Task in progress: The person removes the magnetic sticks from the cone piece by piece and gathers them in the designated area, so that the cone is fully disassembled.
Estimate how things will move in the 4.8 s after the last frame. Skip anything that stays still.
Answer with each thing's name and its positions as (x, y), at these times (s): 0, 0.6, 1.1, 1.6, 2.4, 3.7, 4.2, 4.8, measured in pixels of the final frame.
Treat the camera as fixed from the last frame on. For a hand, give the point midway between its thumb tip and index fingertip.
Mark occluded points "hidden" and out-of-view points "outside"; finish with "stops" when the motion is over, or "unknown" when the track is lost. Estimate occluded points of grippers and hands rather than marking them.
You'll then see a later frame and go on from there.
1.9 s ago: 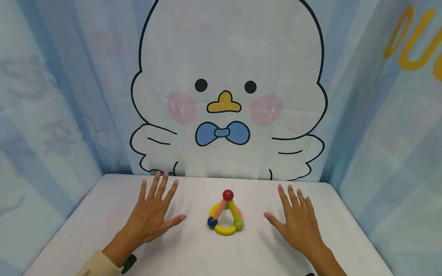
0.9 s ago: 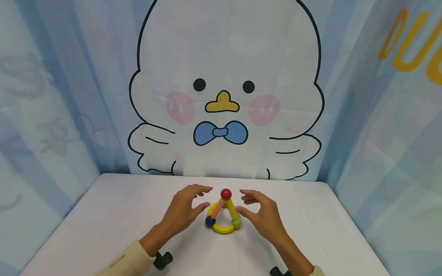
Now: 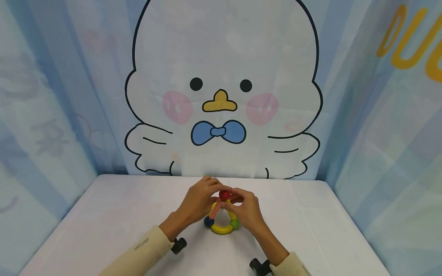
red magnetic ball: (224, 195) (224, 196) (222, 194) (214, 190) (184, 198) (166, 208) stops
left hand: (227, 194) (227, 195) (226, 194) (216, 190) (187, 198) (168, 208) (169, 207) (191, 202)

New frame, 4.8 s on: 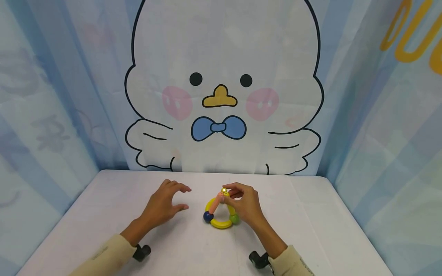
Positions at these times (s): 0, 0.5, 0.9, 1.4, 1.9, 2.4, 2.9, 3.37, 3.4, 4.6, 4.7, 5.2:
straight pink magnetic stick: (215, 204) (215, 204) (215, 202) (214, 202) (208, 203) (200, 205) (194, 211) (191, 217) (191, 217) (194, 220) stops
left hand: (191, 198) (216, 198) (223, 194) (220, 195) (212, 195) (200, 199) (189, 208) (184, 217) (184, 218) (201, 206) (206, 202) (221, 191)

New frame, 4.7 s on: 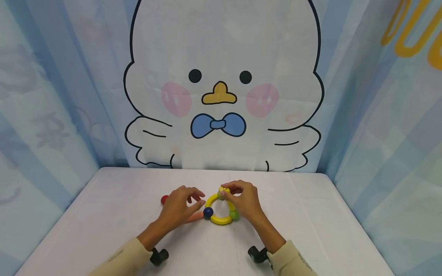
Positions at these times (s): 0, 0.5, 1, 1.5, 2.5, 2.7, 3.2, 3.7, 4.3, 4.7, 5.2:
straight yellow magnetic stick: (222, 189) (222, 190) (221, 191) (221, 198) (222, 207) stops
straight yellow magnetic stick: (231, 205) (231, 204) (232, 204) (232, 203) (233, 204) (234, 204) (243, 206) (250, 210) (252, 217) (252, 218) hidden
left hand: (206, 199) (221, 188) (222, 190) (222, 199) (223, 215) (223, 215) (223, 215) (223, 215) (224, 215) (224, 216) (213, 211)
right hand: (223, 188) (223, 188) (224, 189) (227, 190) (229, 191) (231, 193) (245, 200) (256, 208) (260, 218) (259, 218) (242, 209)

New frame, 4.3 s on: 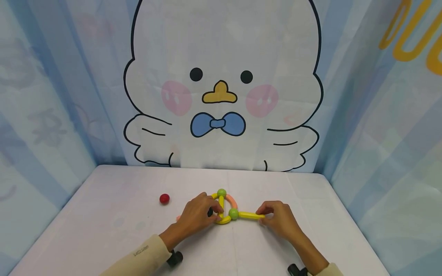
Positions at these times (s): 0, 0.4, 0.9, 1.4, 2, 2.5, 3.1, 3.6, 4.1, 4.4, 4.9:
straight pink magnetic stick: (193, 216) (193, 216) (193, 216) (193, 216) (193, 218) (193, 218) (185, 221) (167, 219) (150, 219) stops
left hand: (223, 214) (224, 214) (212, 210) (202, 212) (198, 216) (198, 217) (190, 220) (172, 219) (156, 219) stops
right hand: (259, 217) (258, 217) (241, 208) (220, 205) (208, 211) stops

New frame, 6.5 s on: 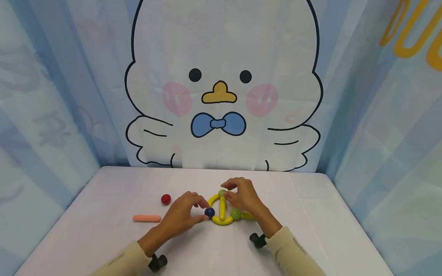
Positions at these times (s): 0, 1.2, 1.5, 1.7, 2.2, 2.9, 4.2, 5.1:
straight yellow magnetic stick: (222, 209) (219, 205) (214, 202) (212, 201) (212, 201) (209, 200) (195, 206) (169, 223)
left hand: (210, 212) (217, 208) (210, 203) (207, 202) (211, 204) (207, 202) (193, 206) (167, 222)

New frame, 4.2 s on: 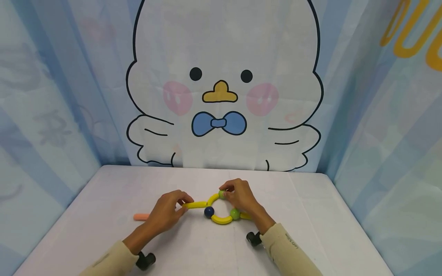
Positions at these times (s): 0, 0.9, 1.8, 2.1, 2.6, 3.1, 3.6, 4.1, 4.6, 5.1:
straight yellow magnetic stick: (195, 205) (170, 221) (142, 232) stops
left hand: (193, 205) (167, 221) (139, 230) (136, 231) (136, 232) (137, 231) (155, 223) (183, 215) (207, 215) (226, 214)
right hand: (224, 191) (223, 191) (223, 191) (223, 190) (223, 191) (223, 191) (224, 189) (233, 191) (242, 203) (248, 210)

